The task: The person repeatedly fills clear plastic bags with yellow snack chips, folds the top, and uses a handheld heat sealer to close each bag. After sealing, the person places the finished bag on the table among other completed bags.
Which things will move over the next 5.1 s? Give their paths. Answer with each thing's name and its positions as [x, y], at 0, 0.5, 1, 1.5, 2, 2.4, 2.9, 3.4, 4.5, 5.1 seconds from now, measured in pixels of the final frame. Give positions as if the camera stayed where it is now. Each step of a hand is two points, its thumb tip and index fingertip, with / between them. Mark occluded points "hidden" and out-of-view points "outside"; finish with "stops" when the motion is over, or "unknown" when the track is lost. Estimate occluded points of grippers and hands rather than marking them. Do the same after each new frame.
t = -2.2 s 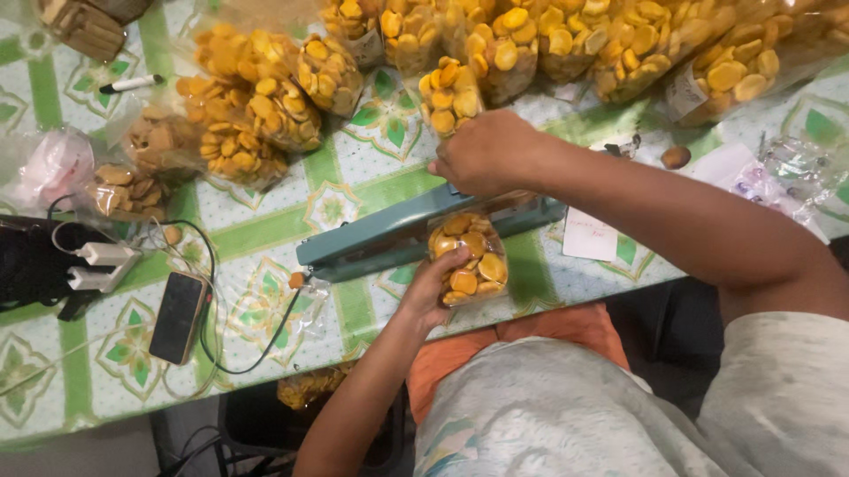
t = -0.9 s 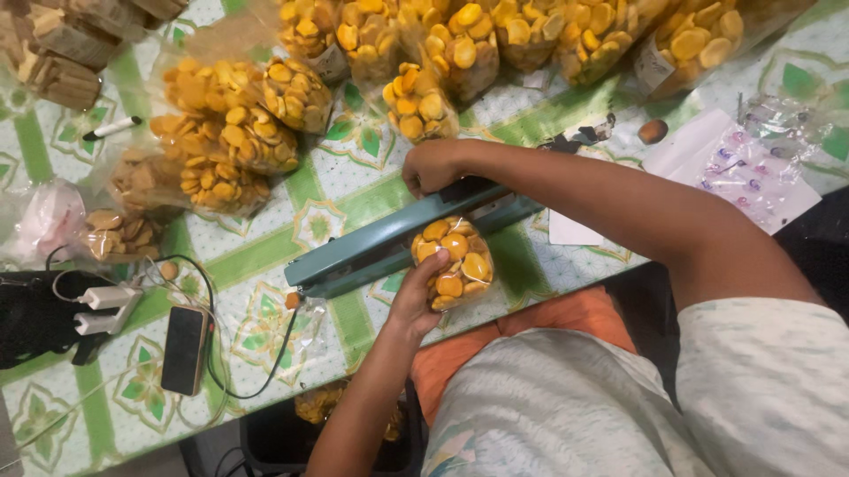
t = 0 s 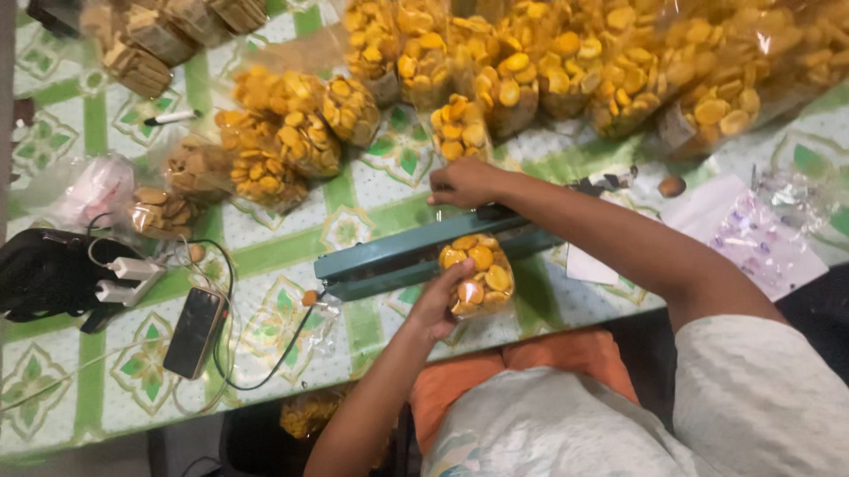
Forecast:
teal heat sealer with black handle: [435, 252] [429, 252] [427, 248] [425, 248] [425, 252] [425, 254] [425, 255] [426, 255] [408, 249] [434, 242]
right hand: [431, 203]/[441, 193] [432, 207]/[441, 197] [434, 206]/[441, 199] [435, 209]/[444, 202] [435, 211]/[442, 203] [435, 210]/[446, 202] [435, 213]/[444, 207] [435, 214]/[445, 206] [390, 203]/[397, 191] [470, 201]/[466, 191]

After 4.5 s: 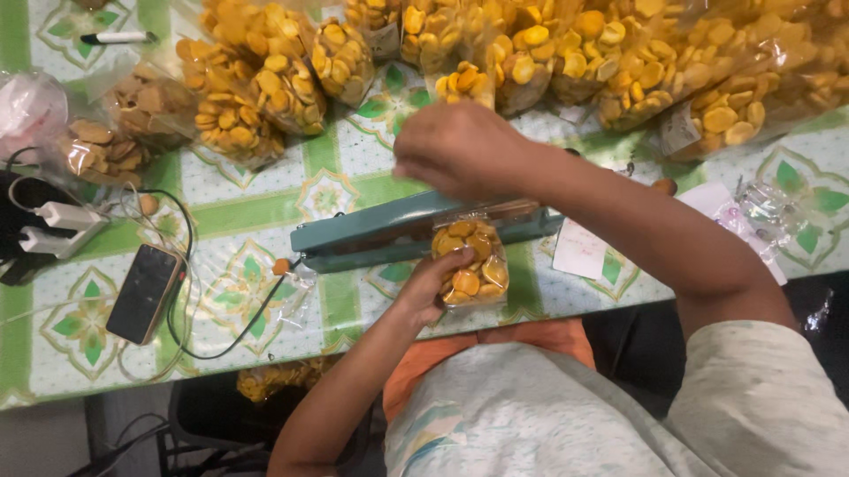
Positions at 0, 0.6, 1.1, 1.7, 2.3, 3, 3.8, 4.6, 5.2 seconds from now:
clear bag of yellow chips: [470, 262] [474, 260] [476, 260] [474, 261] [476, 266] [473, 289] [480, 264] [316, 380] [330, 406]
left hand: [469, 252]/[478, 244] [473, 251]/[479, 239] [474, 251]/[479, 238] [471, 251]/[477, 238] [478, 266]/[471, 242] [466, 296]/[463, 289] [472, 285]/[466, 282] [293, 375]/[296, 369] [261, 323]/[281, 313]
right hand: [405, 175]/[414, 161] [475, 175]/[469, 162] [474, 198]/[470, 198] [459, 205]/[461, 192] [470, 222]/[472, 204] [481, 291]/[485, 281] [501, 268]/[506, 238] [482, 291]/[475, 288] [476, 298]/[471, 294]

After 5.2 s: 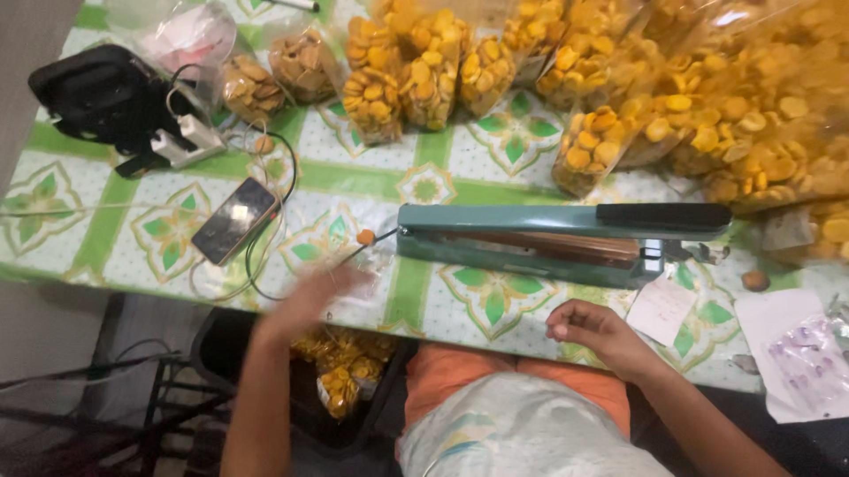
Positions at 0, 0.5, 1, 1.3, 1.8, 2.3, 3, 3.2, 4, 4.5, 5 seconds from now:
clear bag of yellow chips: [373, 105] [373, 105] [477, 305] [558, 315] [543, 330] [554, 319] [553, 308] [551, 310] [559, 322] [555, 319] [562, 300]
left hand: [340, 287]/[356, 284] [332, 70]/[336, 78] [431, 295]/[450, 264] [498, 308]/[501, 279] [559, 327]/[540, 288] [518, 307]/[535, 267] [532, 282]/[545, 268] [536, 279]/[546, 273] [609, 288]/[636, 277] [621, 291]/[635, 278] [548, 271]/[560, 260]
right hand: [558, 331]/[551, 325] [557, 360]/[553, 352] [492, 338]/[524, 274] [609, 322]/[580, 280] [605, 315]/[581, 290] [623, 294]/[596, 276] [586, 289]/[580, 281] [580, 292]/[573, 288] [595, 307]/[600, 282] [593, 302]/[597, 278] [617, 284]/[605, 272]

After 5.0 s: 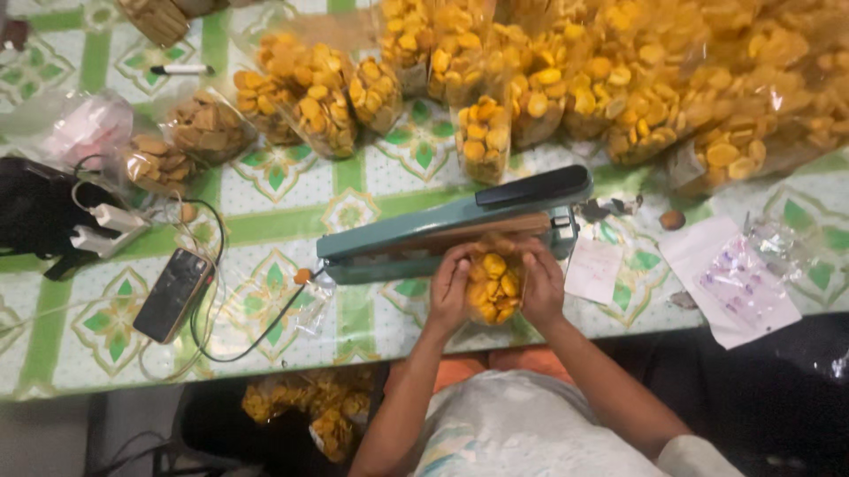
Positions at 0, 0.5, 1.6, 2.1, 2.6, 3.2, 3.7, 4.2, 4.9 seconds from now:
clear bag of yellow chips: [495, 285] [488, 294] [489, 294] [491, 289] [492, 295] [497, 293] [492, 305] [493, 289] [495, 293]
left hand: [465, 262]/[474, 249] [463, 261]/[469, 258] [461, 277]/[472, 276] [464, 272]/[472, 283] [465, 283]/[478, 288] [499, 319]/[477, 308] [488, 297]/[483, 285] [491, 303]/[482, 291] [471, 298]/[477, 290]
right hand: [528, 256]/[515, 249] [515, 261]/[513, 262] [519, 264]/[511, 267] [518, 271]/[510, 272] [517, 278]/[509, 281] [510, 334]/[523, 297] [510, 302]/[520, 290] [512, 314]/[515, 289] [512, 294]/[514, 285]

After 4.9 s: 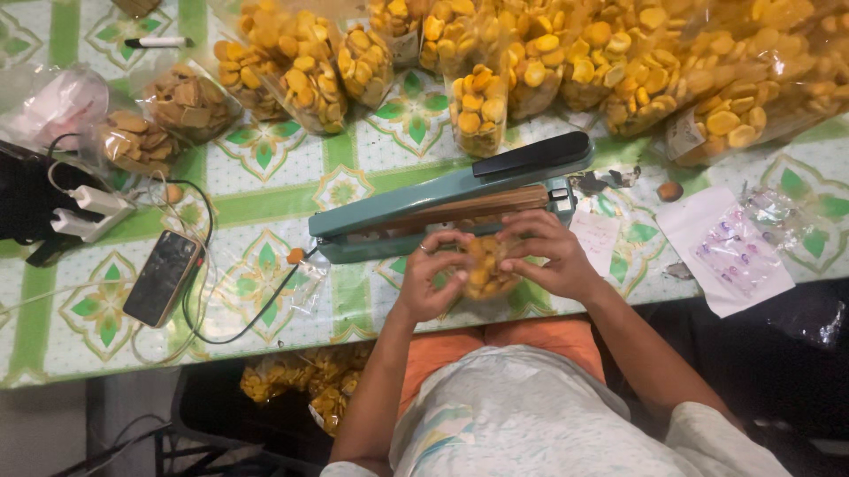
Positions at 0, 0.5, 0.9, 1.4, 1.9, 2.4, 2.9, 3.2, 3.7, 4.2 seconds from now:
left hand: [463, 273]/[469, 265] [464, 275]/[474, 264] [484, 273]/[475, 263] [483, 271]/[474, 267] [484, 266]/[479, 263] [479, 258]/[476, 256] [485, 253]/[471, 229] [484, 253]/[475, 232] [489, 260]/[486, 249] [481, 258]/[480, 259]
right hand: [504, 268]/[506, 259] [508, 269]/[510, 258] [507, 269]/[512, 253] [511, 264]/[513, 254] [516, 262]/[520, 250] [520, 256]/[527, 252] [514, 255]/[512, 251] stops

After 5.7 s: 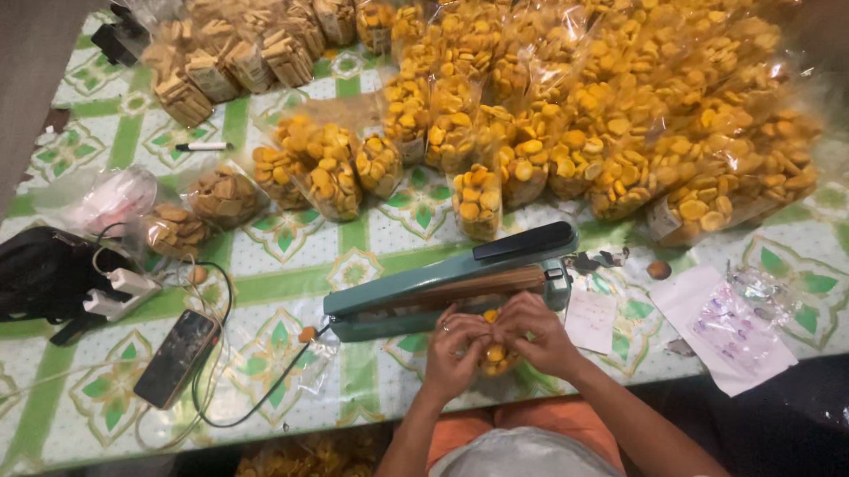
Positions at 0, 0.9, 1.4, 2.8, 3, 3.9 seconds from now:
left hand: [485, 339]/[488, 335] [475, 339]/[477, 332] [474, 338]/[476, 332] [476, 334]/[474, 326] [474, 333]/[475, 328] [504, 359]/[485, 322]
right hand: [502, 340]/[501, 336] [504, 339]/[502, 320] [499, 339]/[492, 331] [497, 336]/[492, 332] [492, 335]/[490, 327] [484, 300]/[484, 279]

